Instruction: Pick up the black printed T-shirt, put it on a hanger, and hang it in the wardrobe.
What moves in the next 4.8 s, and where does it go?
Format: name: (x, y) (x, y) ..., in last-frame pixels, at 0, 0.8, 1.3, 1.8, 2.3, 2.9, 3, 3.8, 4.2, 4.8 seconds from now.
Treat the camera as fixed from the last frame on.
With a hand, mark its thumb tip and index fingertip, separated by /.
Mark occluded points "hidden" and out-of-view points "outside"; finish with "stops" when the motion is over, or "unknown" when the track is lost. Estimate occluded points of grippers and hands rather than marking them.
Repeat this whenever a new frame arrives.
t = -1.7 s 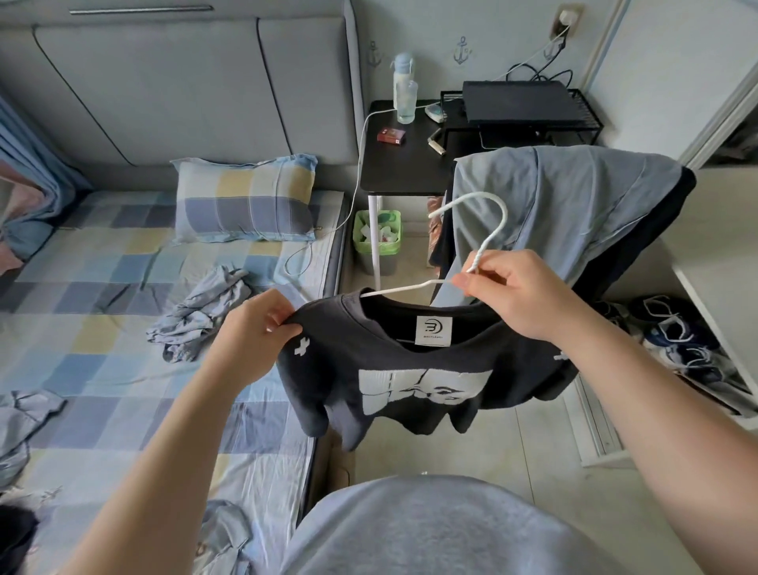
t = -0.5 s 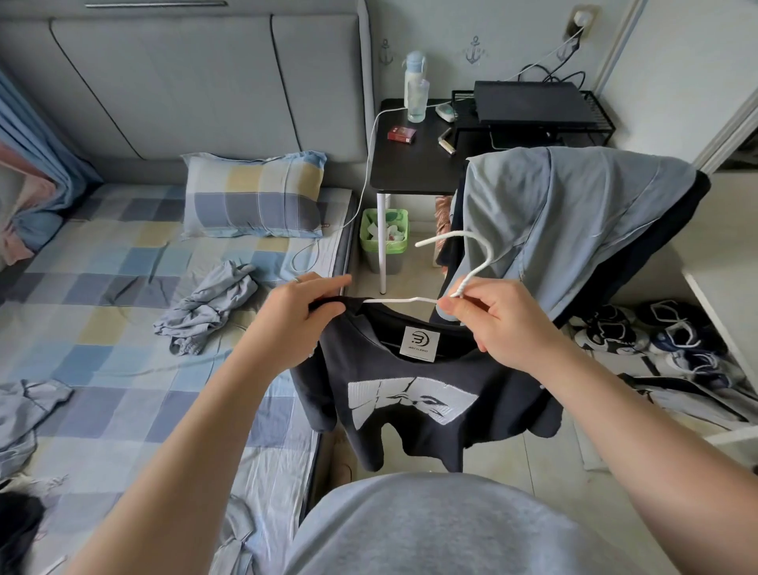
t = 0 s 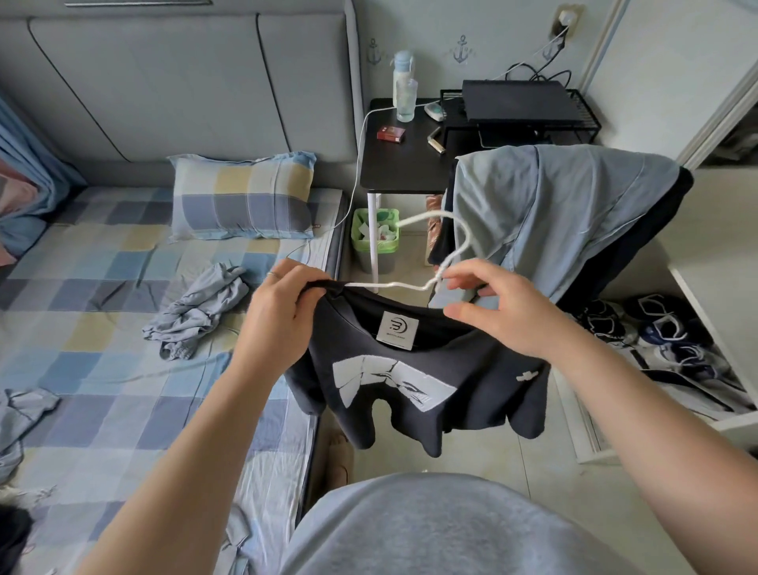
black printed T-shirt: (409, 370) (389, 371) (379, 378) (390, 400) (374, 385) (397, 370) (412, 364) (604, 338) (732, 311) outside
white wire hanger: (441, 273) (369, 241) (386, 253) (392, 275) (396, 269) (421, 249) (440, 243) outside outside outside
left hand: (312, 288)/(324, 280) (264, 284)/(278, 271) (264, 275)/(280, 263) (274, 283)/(290, 273) (281, 298)/(293, 286) (306, 286)/(318, 278) (324, 281)/(336, 274) (562, 217)/(577, 212) (731, 163)/outside outside
right hand: (444, 312)/(441, 289) (485, 295)/(471, 313) (467, 323)/(448, 339) (488, 364)/(439, 364) (473, 329)/(481, 325) (516, 315)/(521, 314) (530, 312)/(547, 314) (744, 311)/outside outside outside

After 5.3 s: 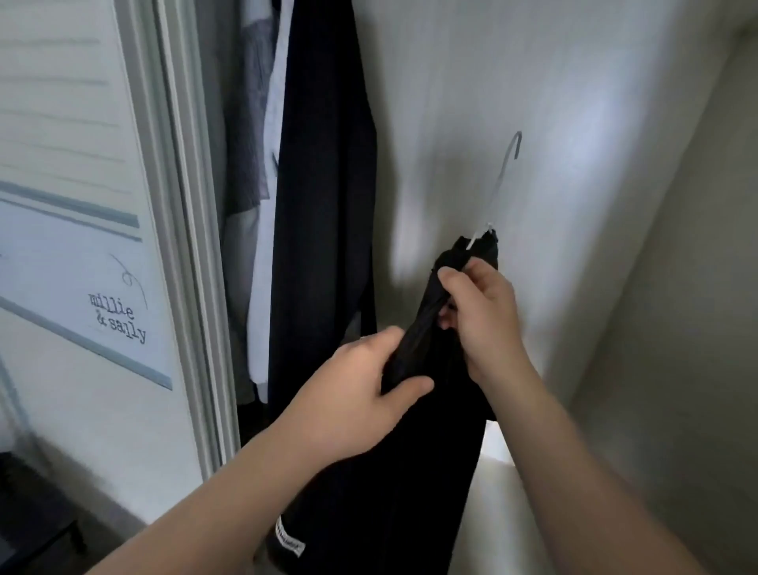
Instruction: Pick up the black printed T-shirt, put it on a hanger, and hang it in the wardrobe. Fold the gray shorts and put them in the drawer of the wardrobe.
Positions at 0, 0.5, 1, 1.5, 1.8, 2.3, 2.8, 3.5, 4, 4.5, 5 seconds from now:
black printed T-shirt: (409, 439) (423, 188) (416, 51) (395, 55) (361, 55) (313, 58) (337, 1) hidden hidden hidden hidden
white wire hanger: (491, 213) outside outside outside outside outside outside hidden hidden hidden hidden
left hand: (437, 380)/(423, 368) (422, 105)/(397, 126) outside outside outside outside outside unknown
right hand: (438, 269)/(443, 283) (434, 19)/(444, 31) outside outside outside outside outside unknown

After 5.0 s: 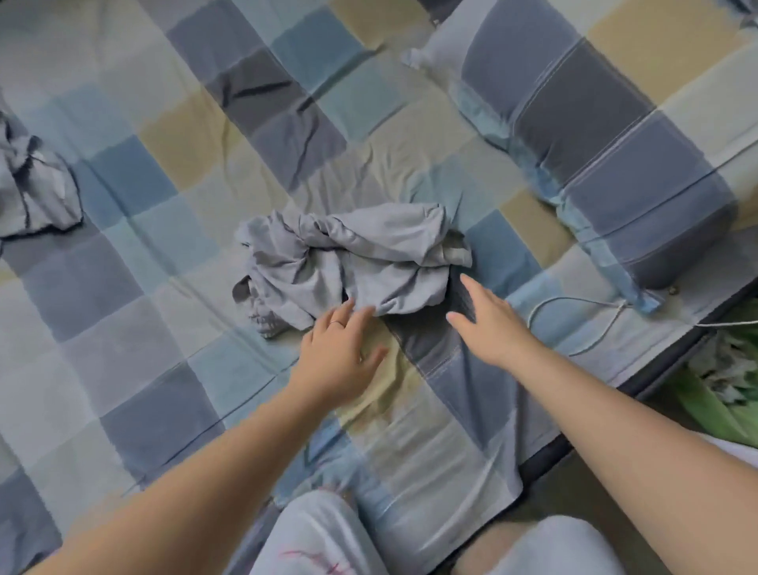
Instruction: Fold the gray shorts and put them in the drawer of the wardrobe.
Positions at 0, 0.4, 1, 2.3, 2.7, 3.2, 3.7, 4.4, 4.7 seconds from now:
gray drawstring shorts: (349, 263) (344, 249) (385, 375) hidden hidden hidden hidden hidden hidden
left hand: (385, 342)/(371, 302) (408, 240)/(406, 210) (385, 449)/(392, 471) unknown
right hand: (448, 310)/(464, 272) (453, 249)/(458, 254) (502, 385)/(515, 421) unknown

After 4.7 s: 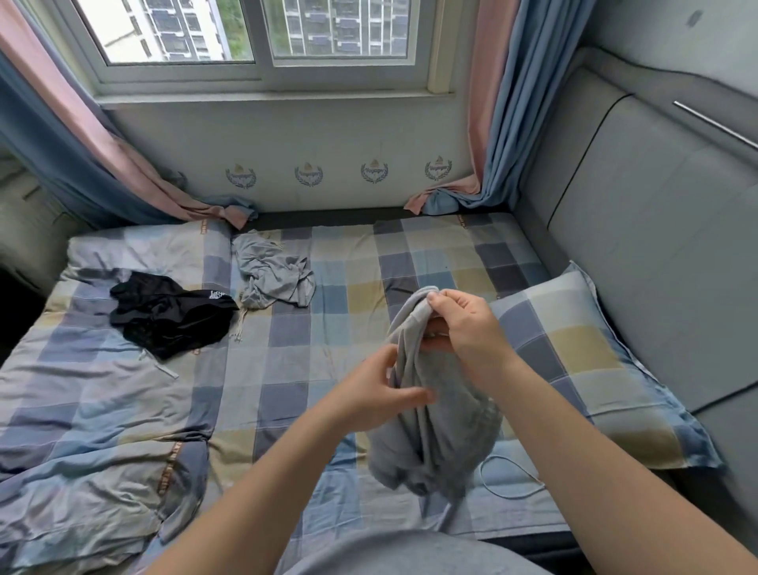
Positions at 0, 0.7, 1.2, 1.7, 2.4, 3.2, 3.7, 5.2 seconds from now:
gray drawstring shorts: (436, 409) (347, 405) (404, 424) (409, 419) (374, 423) (370, 418) (368, 408) (372, 415)
left hand: (437, 395)/(422, 364) (337, 309)/(352, 317) (408, 399)/(396, 368) (322, 368)/(331, 370) (257, 428)/(262, 426) (262, 391)/(267, 393) (272, 387)/(289, 387) (336, 374)/(335, 345)
right hand: (430, 295)/(417, 313) (363, 424)/(359, 395) (389, 322)/(397, 323) (460, 333)/(446, 334) (468, 380)/(473, 381) (470, 356)/(471, 360) (456, 362)/(458, 364) (394, 373)/(390, 366)

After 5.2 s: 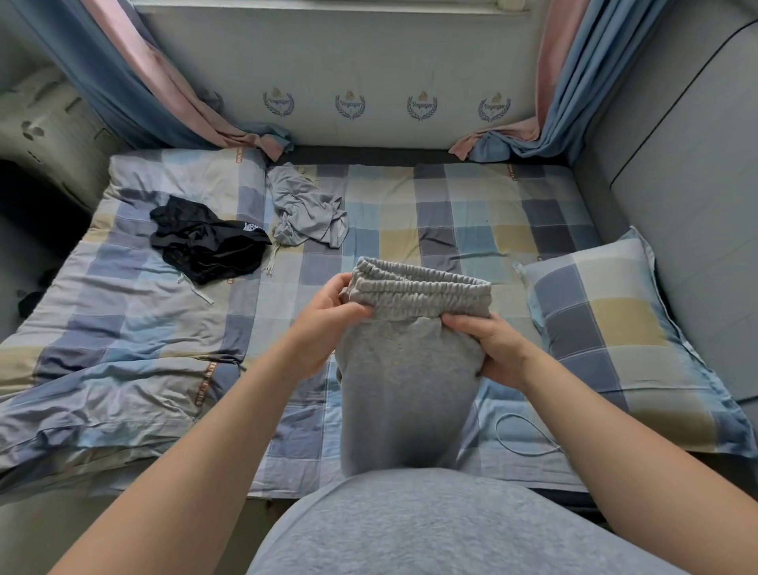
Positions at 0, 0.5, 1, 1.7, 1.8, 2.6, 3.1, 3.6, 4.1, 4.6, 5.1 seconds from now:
gray drawstring shorts: (409, 362) (401, 300) (380, 357) (375, 449) (375, 443) (380, 430) (366, 442) (301, 465) outside hidden hidden
left hand: (376, 317)/(376, 287) (362, 283)/(352, 272) (343, 378)/(345, 368) (346, 539)/(340, 532) (348, 507)/(346, 503) (359, 430)/(332, 428) (356, 435)/(342, 443) (293, 443)/(287, 458) outside unknown
right hand: (435, 323)/(430, 316) (423, 279)/(427, 252) (399, 384)/(411, 366) (389, 539)/(396, 532) (391, 510)/(396, 506) (403, 426)/(433, 426) (388, 447)/(395, 452) (337, 462)/(344, 468) outside unknown

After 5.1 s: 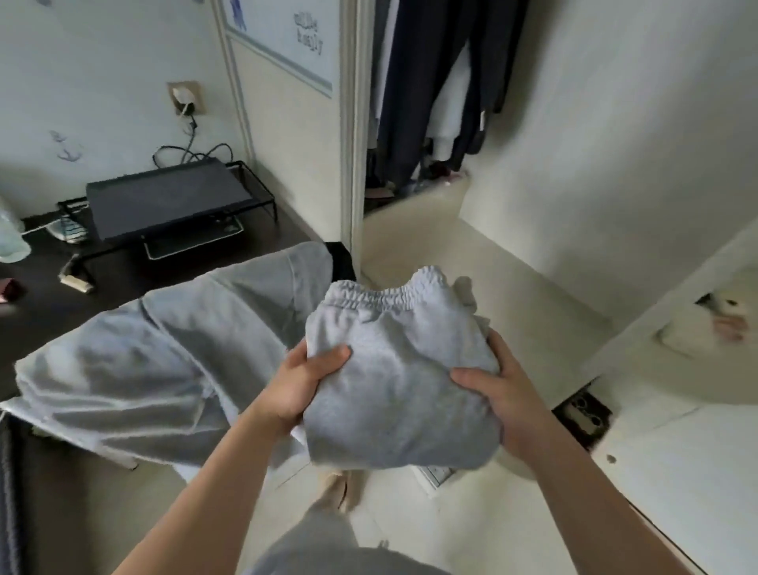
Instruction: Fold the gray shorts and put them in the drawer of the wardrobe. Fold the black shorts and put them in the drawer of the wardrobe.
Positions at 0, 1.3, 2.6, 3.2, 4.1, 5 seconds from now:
gray drawstring shorts: (400, 373) (493, 332) (556, 308) (559, 315) (559, 315) hidden
left hand: (353, 351)/(350, 339) (471, 316)/(478, 299) (527, 316)/(541, 305) (475, 333)/(486, 323) (417, 353)/(414, 323) outside
right hand: (444, 377)/(456, 331) (503, 347)/(529, 345) (548, 329)/(570, 316) (502, 350)/(525, 348) (440, 365)/(454, 347) outside

